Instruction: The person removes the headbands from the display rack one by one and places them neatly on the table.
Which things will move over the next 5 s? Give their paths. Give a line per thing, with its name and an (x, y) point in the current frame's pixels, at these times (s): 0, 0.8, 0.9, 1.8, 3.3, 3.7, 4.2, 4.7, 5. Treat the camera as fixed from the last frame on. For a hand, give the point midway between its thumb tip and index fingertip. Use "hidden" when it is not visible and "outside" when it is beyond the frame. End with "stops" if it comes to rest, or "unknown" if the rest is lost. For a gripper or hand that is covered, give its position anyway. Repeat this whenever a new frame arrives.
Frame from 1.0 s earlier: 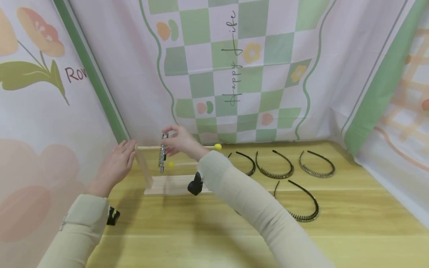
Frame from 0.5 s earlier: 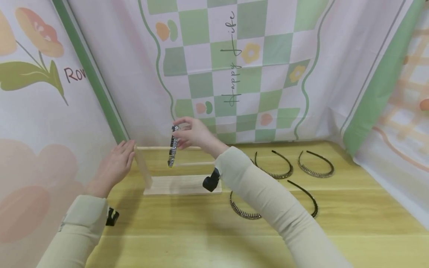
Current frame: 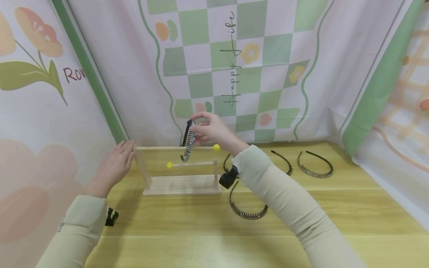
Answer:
black toothed headband with silver trim: (188, 141) (217, 138) (220, 138) (263, 139) (322, 163) (331, 173) (340, 185) (339, 196) (339, 200)
right hand: (199, 124) (230, 120) (234, 120) (278, 123) (348, 152) (359, 163) (368, 180) (365, 206) (361, 214)

